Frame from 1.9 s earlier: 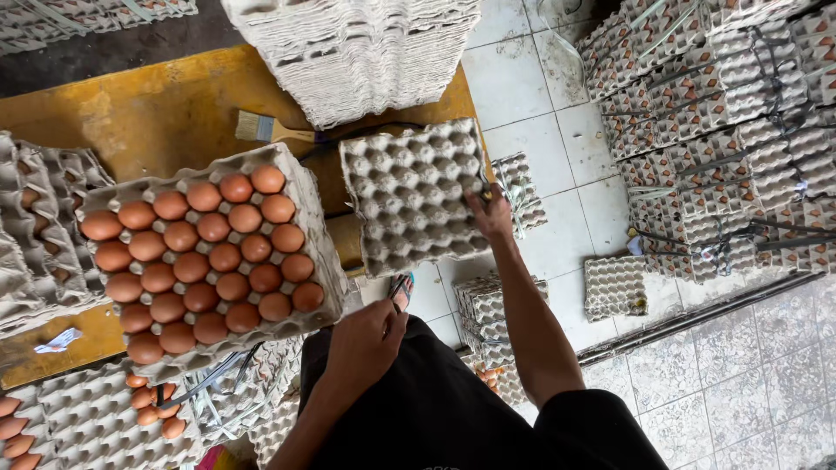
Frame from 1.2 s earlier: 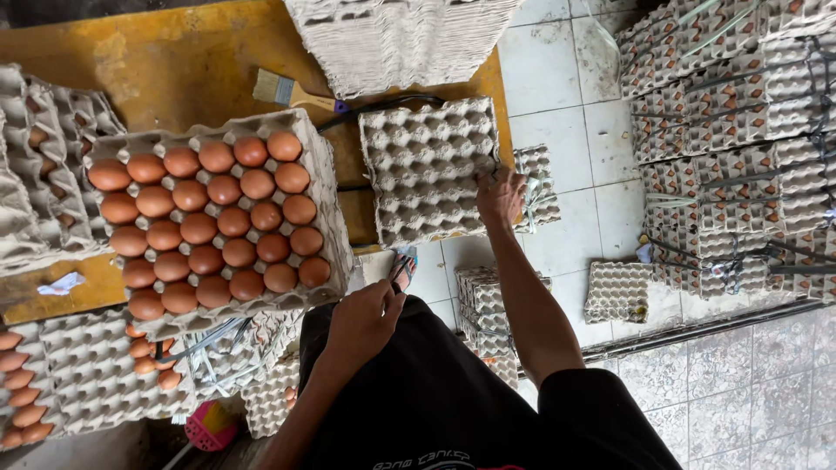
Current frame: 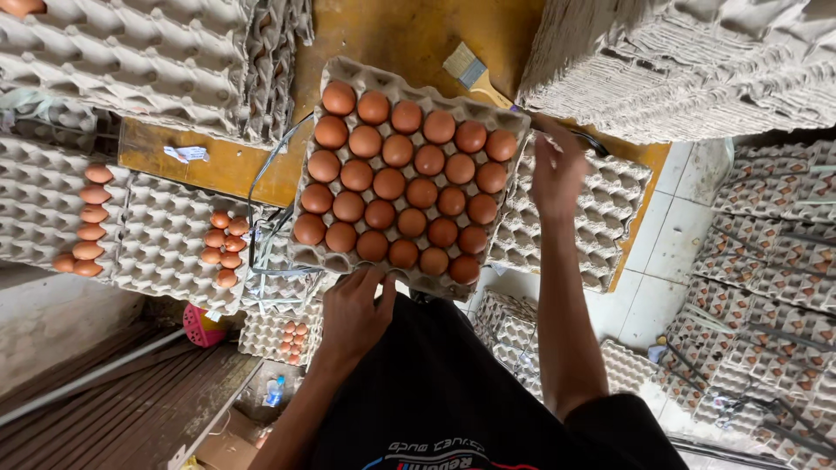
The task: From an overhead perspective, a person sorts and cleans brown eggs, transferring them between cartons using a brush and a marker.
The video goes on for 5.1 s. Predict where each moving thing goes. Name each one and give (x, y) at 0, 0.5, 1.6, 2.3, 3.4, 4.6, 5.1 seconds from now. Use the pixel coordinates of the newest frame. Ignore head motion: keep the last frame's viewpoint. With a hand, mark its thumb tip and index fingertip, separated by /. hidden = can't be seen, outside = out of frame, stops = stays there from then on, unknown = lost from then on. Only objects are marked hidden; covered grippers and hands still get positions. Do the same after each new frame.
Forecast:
brown egg: (451, 200) (451, 199) (133, 275) (211, 277) stops
brown egg: hidden hidden hidden hidden outside outside (112, 286)
left hand: (391, 274)/(384, 285) (393, 268)/(386, 287) (347, 299)/(335, 310) (357, 359)/(371, 362) (240, 249)/(247, 262) (245, 236)/(249, 254) (288, 313)/(301, 322)
right hand: (542, 134)/(538, 115) (438, 216)/(460, 189) (129, 296)/(105, 271) (214, 282)/(200, 275) outside outside (120, 293)/(98, 284)

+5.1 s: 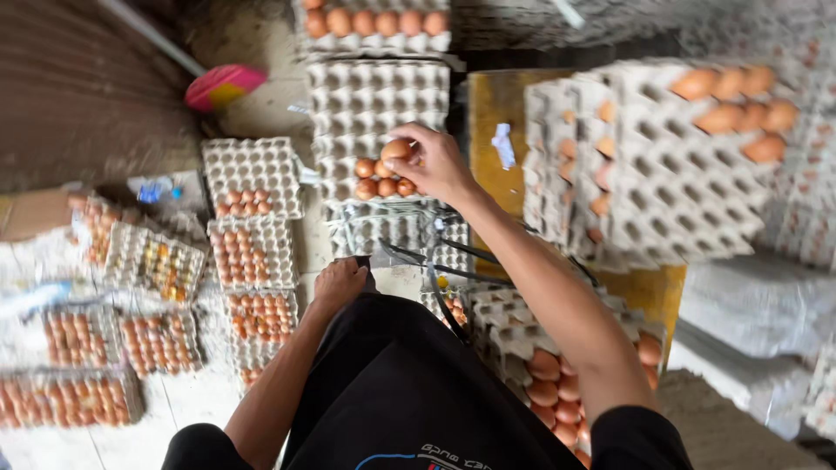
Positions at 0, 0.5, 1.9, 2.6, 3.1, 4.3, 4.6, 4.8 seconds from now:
brown egg: (397, 153) (342, 172) (350, 167) stops
brown egg: (720, 119) hidden (795, 304) (605, 462) hidden (651, 464) stops
brown egg: hidden hidden hidden (598, 348) (598, 348) (608, 357) (610, 360) (605, 356)
left hand: (367, 270)/(356, 279) (366, 291)/(361, 302) (565, 294)/(547, 299) (586, 368)/(580, 375) (580, 346)/(578, 351) (552, 324)/(548, 333) stops
right hand: (390, 161)/(389, 131) (345, 179)/(341, 166) outside/(823, 291) (593, 466)/(625, 469) (632, 444)/(660, 453) (606, 356)/(629, 367) (606, 364)/(628, 362) (595, 369)/(620, 356)

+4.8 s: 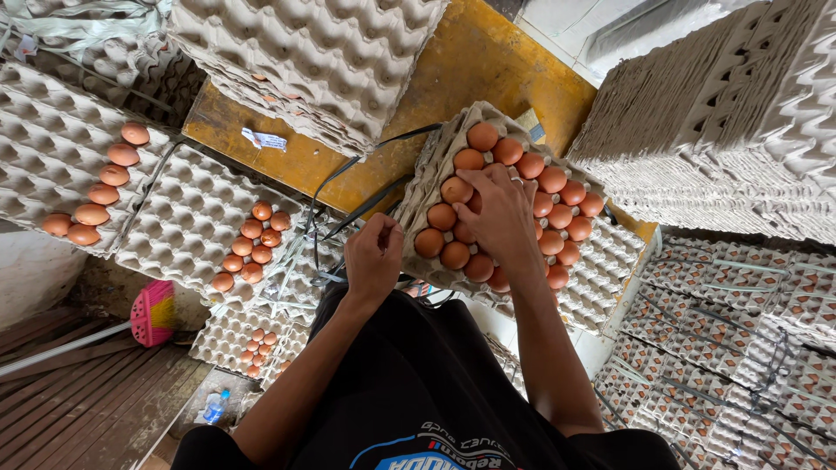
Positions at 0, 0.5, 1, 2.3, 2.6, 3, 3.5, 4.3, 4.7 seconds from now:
brown egg: (456, 189) (460, 188) (432, 182) (241, 298) stops
brown egg: hidden hidden hidden hidden outside outside outside (529, 164) (452, 185)
left hand: (392, 224)/(397, 235) (390, 231)/(394, 241) (367, 246)/(368, 251) (305, 323)/(311, 327) (278, 321)/(287, 320) (268, 252)/(281, 257) (324, 213)/(325, 225) (413, 209)/(414, 215) (415, 206)/(418, 211)
right hand: (454, 209)/(459, 179) (464, 209)/(469, 181) (432, 202)/(422, 150) (243, 297)/(230, 300) (224, 311)/(209, 311) (155, 210)/(163, 199) outside (543, 173)/(522, 123) (450, 198)/(459, 182)

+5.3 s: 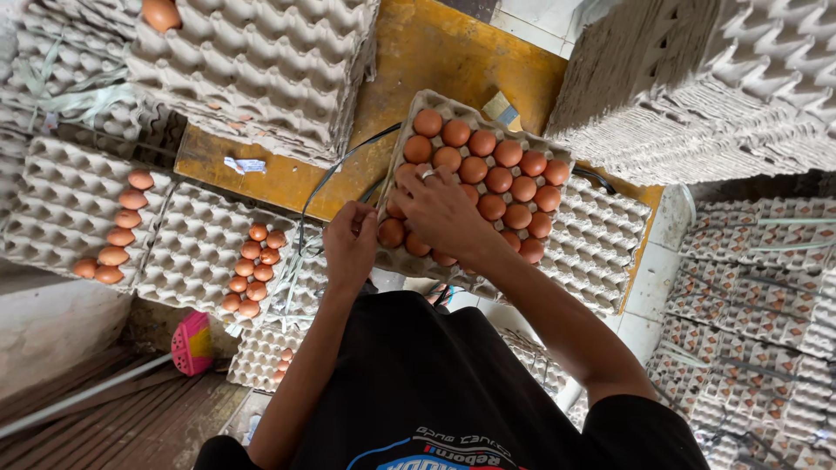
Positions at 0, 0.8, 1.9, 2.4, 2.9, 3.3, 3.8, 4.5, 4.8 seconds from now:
brown egg: (397, 205) (410, 203) (254, 252) (233, 235) (238, 231) stops
brown egg: (161, 13) (161, 13) (161, 13) (161, 13) (161, 13) (161, 13) (166, 24) (394, 166) (400, 204)
left hand: (370, 215)/(374, 214) (368, 223)/(365, 215) (300, 264)/(315, 266) (272, 305)/(286, 303) (252, 284)/(264, 284) (265, 243)/(275, 255) (270, 228)/(279, 242) (363, 210)/(370, 221) (386, 207)/(385, 198)
right hand: (407, 214)/(404, 197) (411, 217)/(408, 188) (261, 272)/(234, 236) (238, 242)/(228, 228) (211, 253)/(207, 229) outside (182, 39)/(158, 8) (390, 185)/(390, 138) (405, 213)/(401, 205)

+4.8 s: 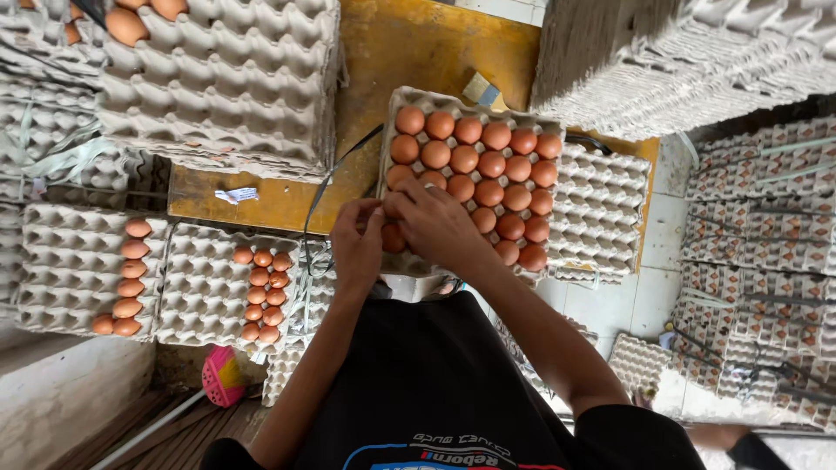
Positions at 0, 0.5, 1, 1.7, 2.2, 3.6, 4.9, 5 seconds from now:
left hand: (380, 210)/(378, 201) (387, 229)/(387, 217) (404, 255)/(405, 234) (401, 257)/(406, 229) (436, 267)/(437, 233) (431, 257)/(437, 236) (438, 205)/(395, 166) (439, 210)/(395, 170)
right hand: (401, 213)/(395, 205) (444, 204)/(438, 188) (579, 225)/(554, 241) (482, 267)/(486, 239) (454, 253)/(461, 238) (469, 261)/(468, 258) (516, 70)/(515, 76) (498, 107)/(508, 105)

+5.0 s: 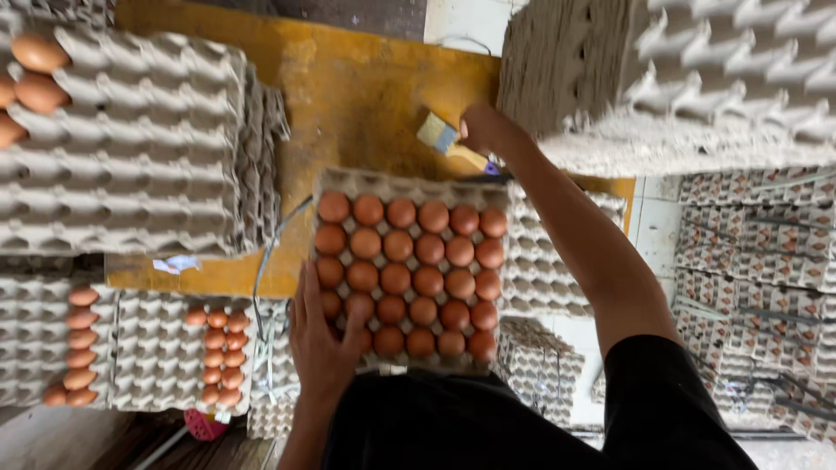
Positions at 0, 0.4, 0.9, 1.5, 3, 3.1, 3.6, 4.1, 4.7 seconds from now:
wooden paintbrush with purple tip: (455, 145) (455, 138) (441, 61) (560, 244) (542, 424) (534, 420) (549, 398) (494, 434) (449, 421)
left hand: (360, 306)/(308, 264) (357, 297)/(311, 256) (352, 299)/(308, 256) (439, 391)/(411, 403) (460, 369)/(452, 364) (459, 369)/(454, 364) (461, 371)/(455, 367) (452, 378)/(452, 366) (431, 379)/(443, 365)
right hand: (454, 145)/(466, 142) (462, 161)/(473, 146) (479, 89)/(468, 62) (619, 216)/(623, 206) (547, 369)/(548, 368) (536, 366)/(536, 366) (560, 344)/(557, 353) (498, 373)/(496, 386) (459, 355)/(467, 384)

